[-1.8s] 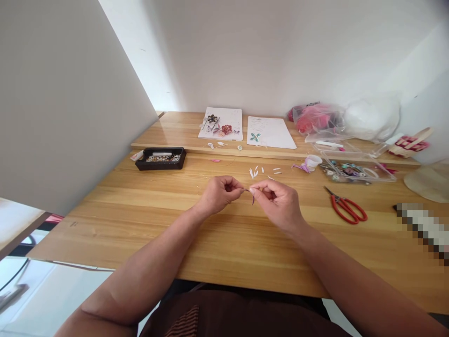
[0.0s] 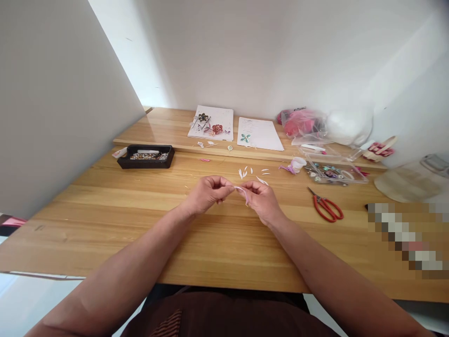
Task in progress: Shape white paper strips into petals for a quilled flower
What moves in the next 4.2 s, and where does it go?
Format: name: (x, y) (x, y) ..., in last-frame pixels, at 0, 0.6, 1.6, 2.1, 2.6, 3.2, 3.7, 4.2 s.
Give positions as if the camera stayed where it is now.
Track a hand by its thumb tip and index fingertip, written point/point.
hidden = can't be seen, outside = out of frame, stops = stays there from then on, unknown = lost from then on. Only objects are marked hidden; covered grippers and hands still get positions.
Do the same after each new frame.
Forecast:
curved pink thread-wrapped paper strip: (243, 191) (234, 184) (232, 176) (247, 205) (234, 177) (248, 205) (235, 179) (239, 197)
left hand: (238, 187)/(231, 191) (229, 183)/(226, 184) (225, 174)/(221, 178) (240, 200)/(236, 202) (227, 175)/(223, 179) (241, 200)/(237, 202) (226, 179)/(223, 181) (231, 194)/(231, 197)
right hand: (237, 188)/(240, 190) (232, 195)/(234, 199) (233, 192)/(235, 198) (243, 185)/(244, 188) (232, 193)/(237, 198) (241, 186)/(244, 190) (231, 196)/(237, 201) (241, 188)/(244, 194)

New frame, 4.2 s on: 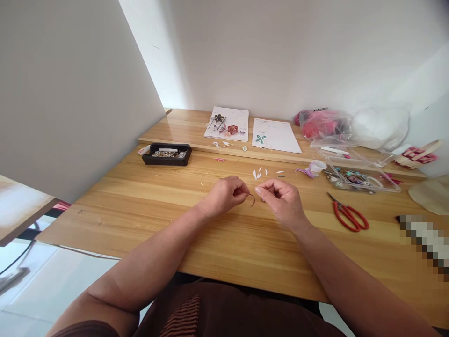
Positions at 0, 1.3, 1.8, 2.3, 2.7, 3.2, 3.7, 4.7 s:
curved pink thread-wrapped paper strip: (253, 198) (252, 173) (251, 172) (250, 172) (254, 176) (256, 178) (261, 181) (261, 181)
left hand: (246, 194)/(246, 197) (245, 174)/(239, 177) (245, 174)/(239, 177) (245, 174)/(240, 178) (247, 177)/(245, 179) (248, 179)/(249, 182) (249, 180)/(248, 183) (251, 182)/(249, 186)
right hand: (257, 189)/(259, 194) (256, 191)/(254, 186) unknown

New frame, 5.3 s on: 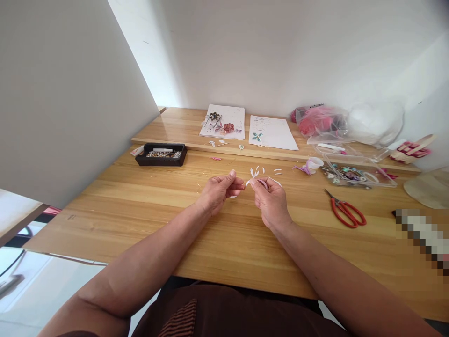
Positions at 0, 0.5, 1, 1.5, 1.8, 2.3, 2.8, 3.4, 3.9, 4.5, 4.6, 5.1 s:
left hand: (237, 172)/(241, 182) (245, 180)/(246, 184) (236, 174)/(239, 182) (240, 174)/(242, 183) (249, 184)/(246, 185) stops

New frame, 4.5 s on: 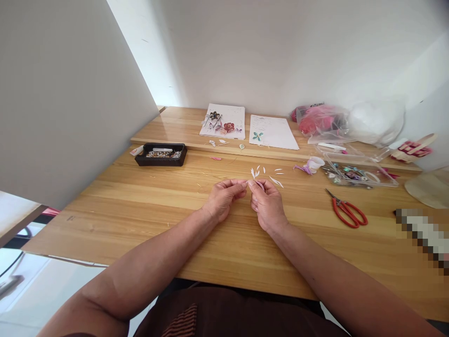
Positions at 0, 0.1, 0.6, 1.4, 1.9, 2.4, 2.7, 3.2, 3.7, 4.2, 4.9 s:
curved pink thread-wrapped paper strip: (258, 183) (258, 184) (258, 183) (257, 183) (249, 176) (245, 175) (247, 181) (254, 192) (256, 197) (256, 188) (244, 179)
left hand: (250, 183)/(245, 184) (250, 183)/(245, 185) (249, 182)/(243, 185) (249, 182)/(243, 185) (241, 176)/(237, 179) (237, 174)/(234, 175) (244, 181)/(239, 183) (249, 189)/(244, 190) (249, 193)/(244, 195) (248, 184)/(244, 187) (239, 178)/(235, 179)
right hand: (249, 180)/(255, 187) (249, 180)/(255, 187) (249, 180)/(255, 188) (248, 180)/(253, 187) (242, 188)/(245, 193) (241, 189)/(243, 195) (251, 184)/(251, 186) (254, 180)/(254, 182) (251, 183)/(251, 185) (246, 185)/(250, 188) (247, 190)/(246, 193)

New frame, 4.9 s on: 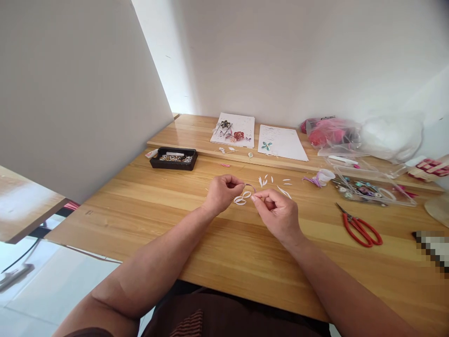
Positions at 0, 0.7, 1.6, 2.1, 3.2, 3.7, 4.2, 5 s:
curved pink thread-wrapped paper strip: (252, 186) (261, 191) (260, 208) (256, 181) (259, 186) (251, 180) (266, 207) (271, 149)
left hand: (247, 185)/(244, 186) (254, 188)/(250, 191) (255, 202)/(250, 204) (249, 180)/(244, 183) (251, 183)/(246, 187) (241, 181)/(240, 182) (258, 202)/(256, 204) (261, 147)/(255, 151)
right hand: (255, 197)/(254, 201) (254, 193)/(257, 197) (260, 191)/(259, 192) (250, 195)/(253, 202) (252, 194)/(258, 202) (249, 196)/(253, 205) (264, 189)/(262, 192) (263, 164)/(264, 170)

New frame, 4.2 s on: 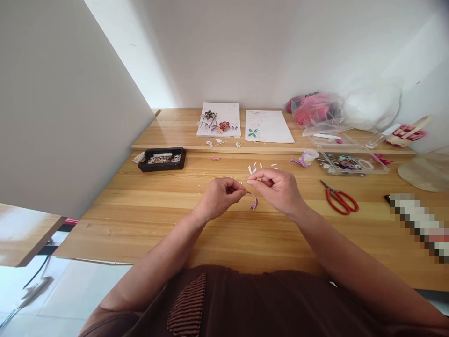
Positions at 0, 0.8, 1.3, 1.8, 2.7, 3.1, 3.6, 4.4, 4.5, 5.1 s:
curved pink thread-wrapped paper strip: (254, 197) (252, 142) (253, 160) (261, 151) (254, 166) (257, 153) (253, 139) (261, 145) (263, 148) (266, 148)
small purple thread bobbin: (253, 206) (252, 208) (248, 201) (235, 189) (245, 194) (249, 202) (256, 199) (265, 196) stops
left hand: (247, 193)/(245, 195) (241, 142)/(237, 146) (247, 157)/(247, 160) (253, 148)/(249, 152) (248, 161)/(247, 165) (248, 146)/(246, 152) (242, 139)/(238, 141) (251, 142)/(249, 145) (252, 143)/(250, 146) (254, 146)/(251, 147)
right hand: (251, 180)/(250, 183) (246, 158)/(248, 163) (255, 153)/(253, 158) (253, 148)/(256, 153) (256, 148)/(260, 154) (250, 156)/(253, 160) (241, 204)/(241, 199) (279, 180)/(275, 171) (284, 163)/(280, 152) (254, 149)/(256, 128)

